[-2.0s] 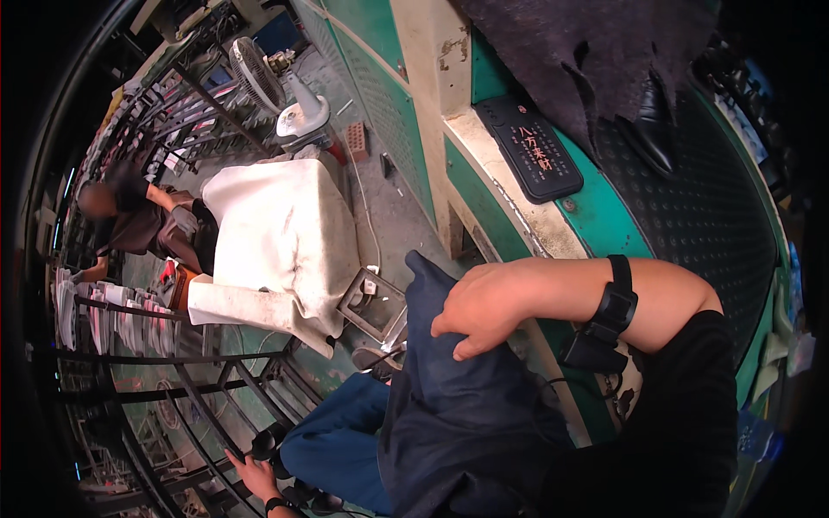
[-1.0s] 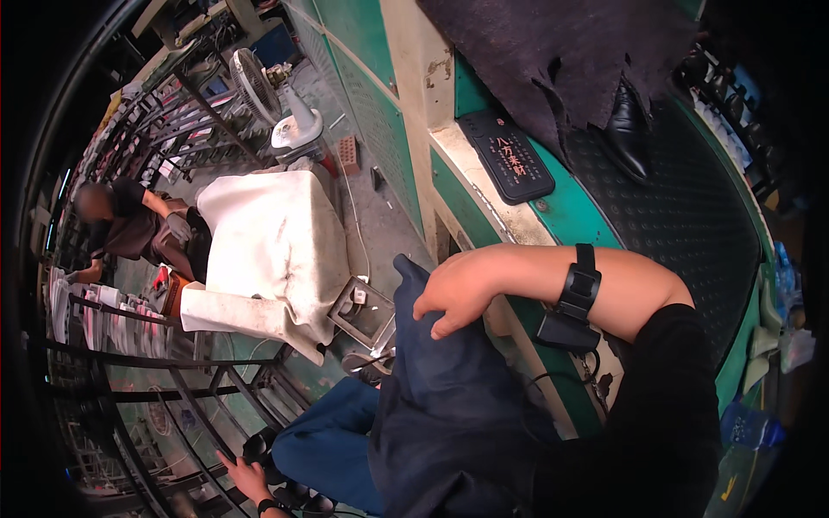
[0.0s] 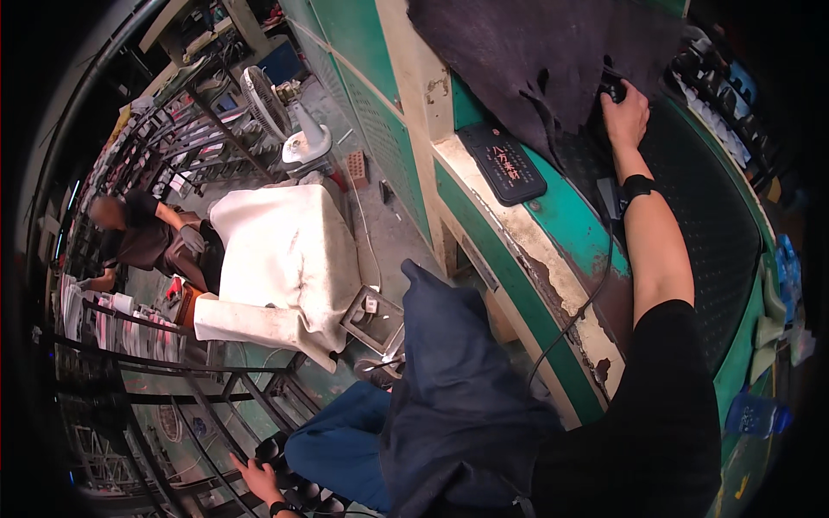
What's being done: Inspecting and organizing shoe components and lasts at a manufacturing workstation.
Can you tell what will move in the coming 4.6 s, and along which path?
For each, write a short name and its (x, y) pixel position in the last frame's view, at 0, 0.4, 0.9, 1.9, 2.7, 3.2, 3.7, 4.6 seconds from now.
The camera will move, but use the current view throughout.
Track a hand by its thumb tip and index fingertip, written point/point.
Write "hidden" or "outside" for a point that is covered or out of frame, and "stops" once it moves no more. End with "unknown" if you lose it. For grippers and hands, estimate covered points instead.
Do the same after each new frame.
black leather shoe: (613, 93) (610, 121) (631, 168) (388, 416) (375, 421) (379, 434) (355, 417) (350, 438)
left hand: (262, 467)/(256, 465) (255, 466)/(242, 457) (314, 423)/(312, 406) (364, 431)/(379, 409) (318, 356)/(338, 351) (313, 373)/(335, 361) (394, 428)/(365, 409) (317, 460)/(352, 426)
right hand: (602, 94)/(621, 82) (585, 98)/(613, 96) (629, 138)/(635, 138) (362, 341)/(359, 344) (327, 365)/(331, 371) (320, 379)/(328, 382) (327, 326)/(325, 349) (313, 342)/(318, 355)

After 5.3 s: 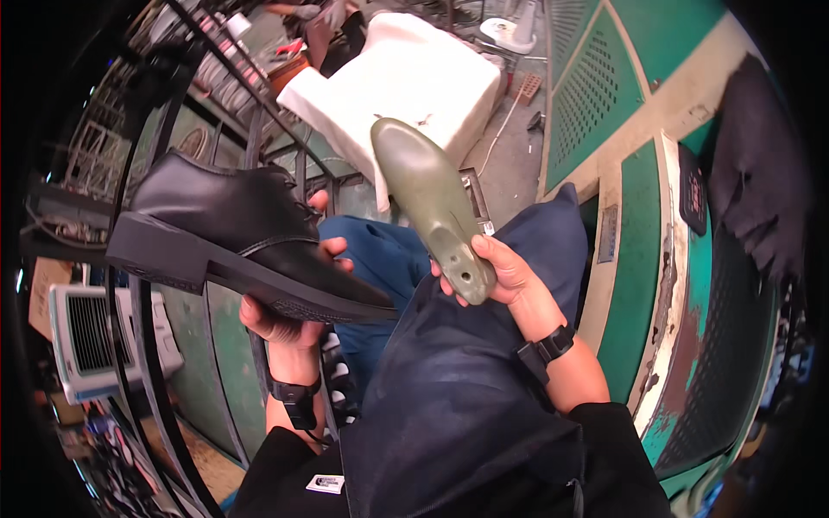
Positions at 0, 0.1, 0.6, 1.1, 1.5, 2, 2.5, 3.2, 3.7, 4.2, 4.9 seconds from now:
black leather shoe: (233, 243) (248, 286) (329, 289) (308, 377) (286, 363) hidden hidden hidden hidden hidden hidden
green plastic shoe last: (431, 205) (420, 171) (297, 163) (297, 163) (297, 163) hidden hidden hidden hidden hidden hidden
black leather shoe: hidden hidden hidden hidden hidden hidden hidden (779, 264) (757, 287) (748, 285) (745, 327)
left hand: (246, 310)/(294, 201) (250, 332)/(286, 250) (333, 342)/(276, 299) (319, 349)/(311, 353) (320, 366)/(308, 358) (282, 274)/(286, 260) (351, 252)/(353, 243) (358, 241)/(367, 233) (380, 240)/(381, 231) (360, 241)/(362, 232) (377, 223)/(387, 205)
right hand: (485, 231)/(438, 244) (454, 182)/(430, 189) (339, 253)/(325, 277) (370, 302)/(365, 304) (390, 270)/(384, 274) (505, 152)/(486, 153) (776, 289)/(772, 286) (773, 250)/(777, 280) (761, 267)/(760, 266) (758, 264)/(753, 267) (767, 322)/(757, 317)

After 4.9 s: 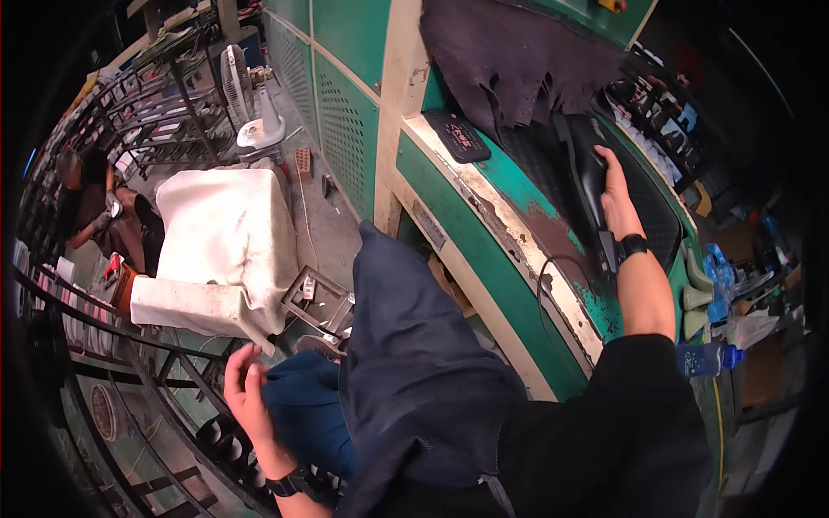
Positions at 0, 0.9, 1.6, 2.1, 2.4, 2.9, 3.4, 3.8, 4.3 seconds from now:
black leather shoe: (583, 168) (347, 364) (331, 374) (331, 383) (306, 365) (303, 365) (324, 378) (336, 372) (207, 468)
green plastic shoe last: hidden hidden hidden hidden hidden hidden hidden (337, 304) (235, 257)
left hand: (254, 366)/(250, 348) (321, 382)/(348, 361) (286, 307)/(307, 305) (268, 331)/(284, 320) (281, 348)/(303, 338) (301, 362)/(319, 346) (284, 380)/(323, 358) (316, 402)/(328, 377) (237, 514)/(204, 445)
right hand: (597, 146)/(586, 152) (333, 284)/(327, 296) (291, 321)/(292, 329) (282, 327)/(282, 331) (285, 281)/(282, 306) (286, 279)/(280, 299) (273, 284)/(268, 306) (310, 296)/(306, 309) (272, 251)/(252, 280)

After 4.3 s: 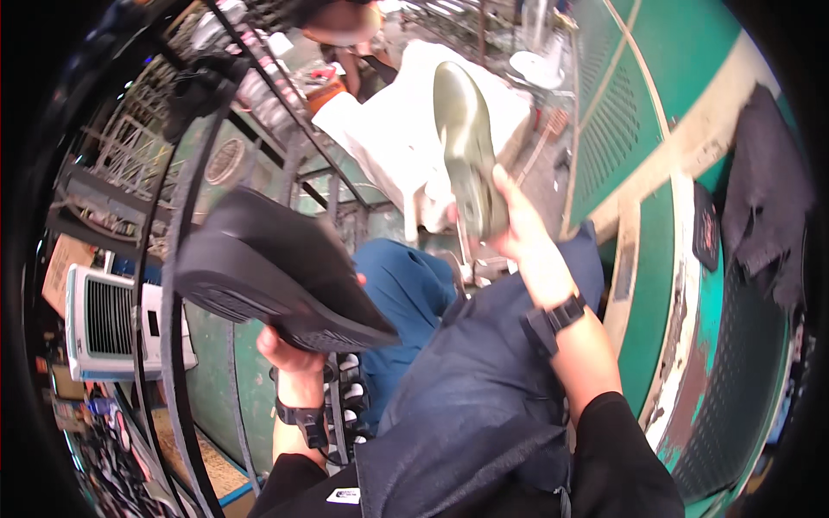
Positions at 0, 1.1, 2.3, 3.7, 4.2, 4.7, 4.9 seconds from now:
black leather shoe: (278, 275) (297, 400) (290, 400) hidden hidden hidden hidden
left hand: (262, 328)/(296, 256) (335, 403)/(324, 399) (331, 392)/(318, 388) (271, 254)/(253, 241) stops
right hand: (505, 174)/(465, 179) (381, 312)/(375, 320) (424, 254)/(416, 261) (584, 299)/(574, 278) (586, 300)/(576, 278) unknown

